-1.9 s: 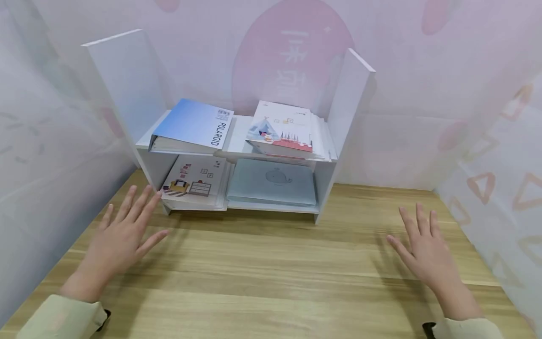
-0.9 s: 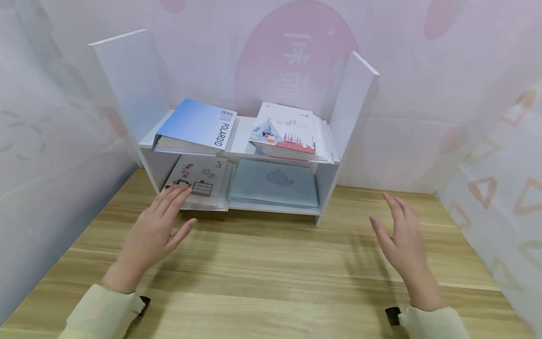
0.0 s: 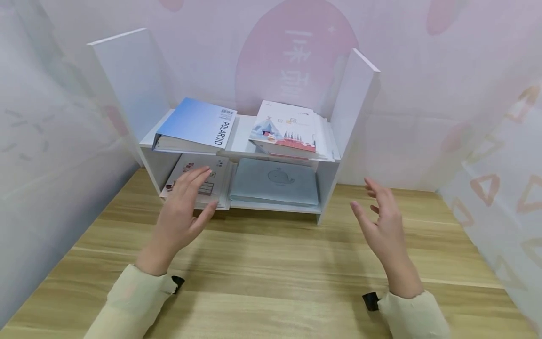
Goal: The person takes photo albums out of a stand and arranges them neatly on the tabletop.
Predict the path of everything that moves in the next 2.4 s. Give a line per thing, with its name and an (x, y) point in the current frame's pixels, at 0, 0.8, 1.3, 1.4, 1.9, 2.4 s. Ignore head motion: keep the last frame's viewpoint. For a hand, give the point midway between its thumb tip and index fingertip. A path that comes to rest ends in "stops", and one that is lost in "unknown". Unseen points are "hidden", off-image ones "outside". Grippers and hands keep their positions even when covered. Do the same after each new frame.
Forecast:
left hand: (207, 186) (238, 165) (247, 152) (248, 150) (251, 144) (250, 142)
right hand: (351, 191) (331, 178) (322, 165) (320, 162) (314, 157) (304, 155)

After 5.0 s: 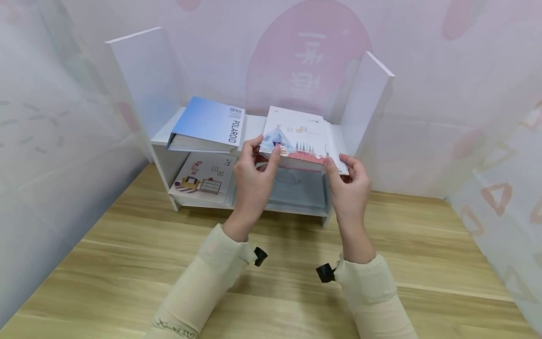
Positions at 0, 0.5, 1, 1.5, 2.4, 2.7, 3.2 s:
left hand: (265, 142) (264, 147) (263, 154) (262, 160) (263, 166) (260, 166) (257, 166)
right hand: (325, 157) (325, 162) (325, 168) (328, 172) (326, 175) stops

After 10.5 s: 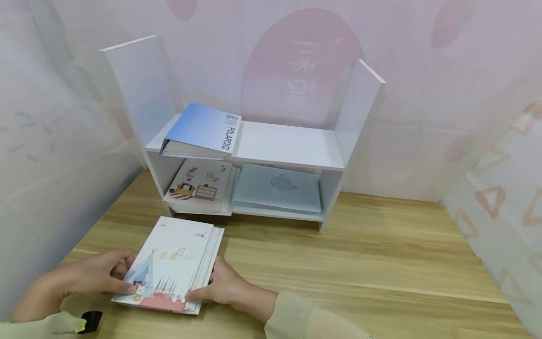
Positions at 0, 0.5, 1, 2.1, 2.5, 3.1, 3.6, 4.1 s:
left hand: (129, 278) (129, 278) (128, 279) (129, 257) (139, 239) (146, 194) (146, 158) unknown
right hand: (184, 278) (191, 279) (200, 275) (218, 262) (230, 237) (237, 206) (235, 182) unknown

